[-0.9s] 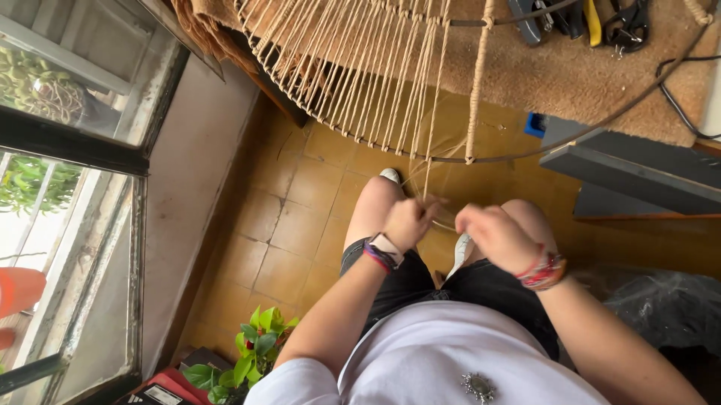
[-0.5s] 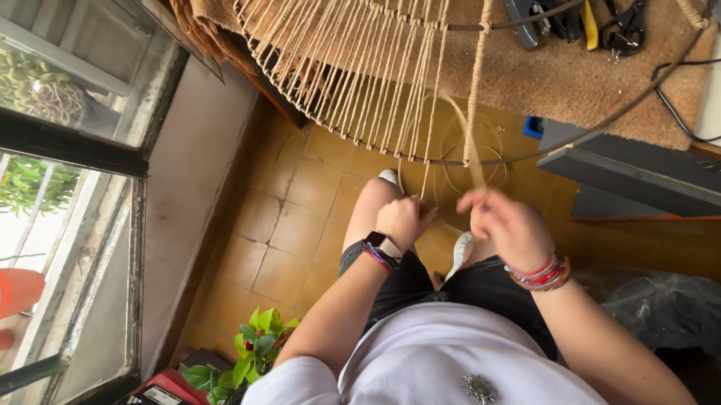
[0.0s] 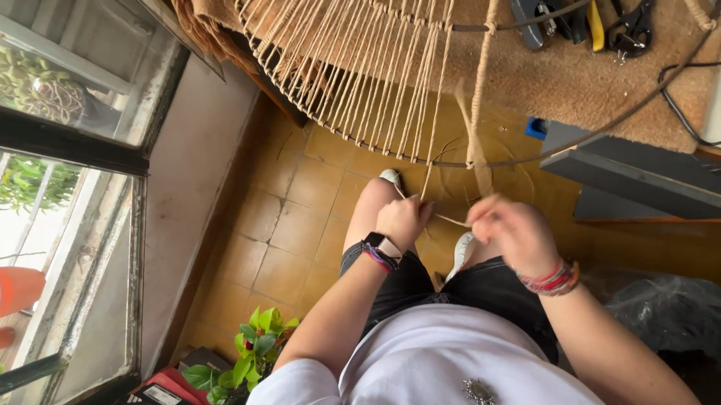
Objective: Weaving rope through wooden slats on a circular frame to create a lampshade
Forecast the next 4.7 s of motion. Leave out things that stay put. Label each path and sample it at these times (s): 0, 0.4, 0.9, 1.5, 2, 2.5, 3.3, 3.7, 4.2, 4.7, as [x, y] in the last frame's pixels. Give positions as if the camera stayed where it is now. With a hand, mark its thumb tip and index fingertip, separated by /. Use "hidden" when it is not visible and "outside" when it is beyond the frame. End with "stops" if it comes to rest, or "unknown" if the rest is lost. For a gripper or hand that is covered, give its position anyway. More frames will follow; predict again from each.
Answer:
beige weaving rope: [453, 220] [451, 221] [452, 191] [451, 123] [454, 4] [468, 43] [444, 163] [468, 177] [480, 186] [482, 193]
left hand: [437, 205]/[418, 216] [436, 209]/[416, 213] [423, 180]/[427, 194] [442, 129]/[434, 133] [455, 17]/[443, 27] [459, 23]/[452, 40] [435, 167]/[452, 174] [444, 173]/[442, 176] [436, 184]/[421, 175] [442, 183]/[434, 174]
right hand: [487, 217]/[464, 209] [488, 218]/[466, 193] [505, 177]/[488, 177] [451, 92]/[448, 91] outside [499, 29]/[494, 31] [452, 237]/[454, 242] [518, 189]/[505, 198] [532, 170]/[514, 165] [511, 175]/[488, 152]

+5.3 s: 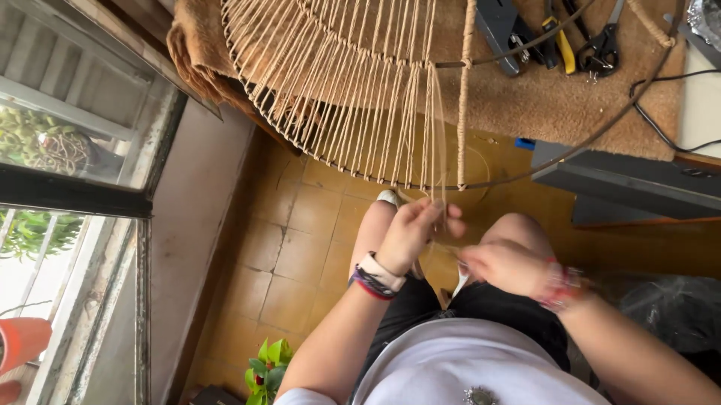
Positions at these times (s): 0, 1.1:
beige weaving rope: [444, 225] [461, 184]
left hand: [447, 202]/[456, 214] [439, 202]/[435, 208]
right hand: [469, 260]/[465, 262] [483, 221]/[466, 211]

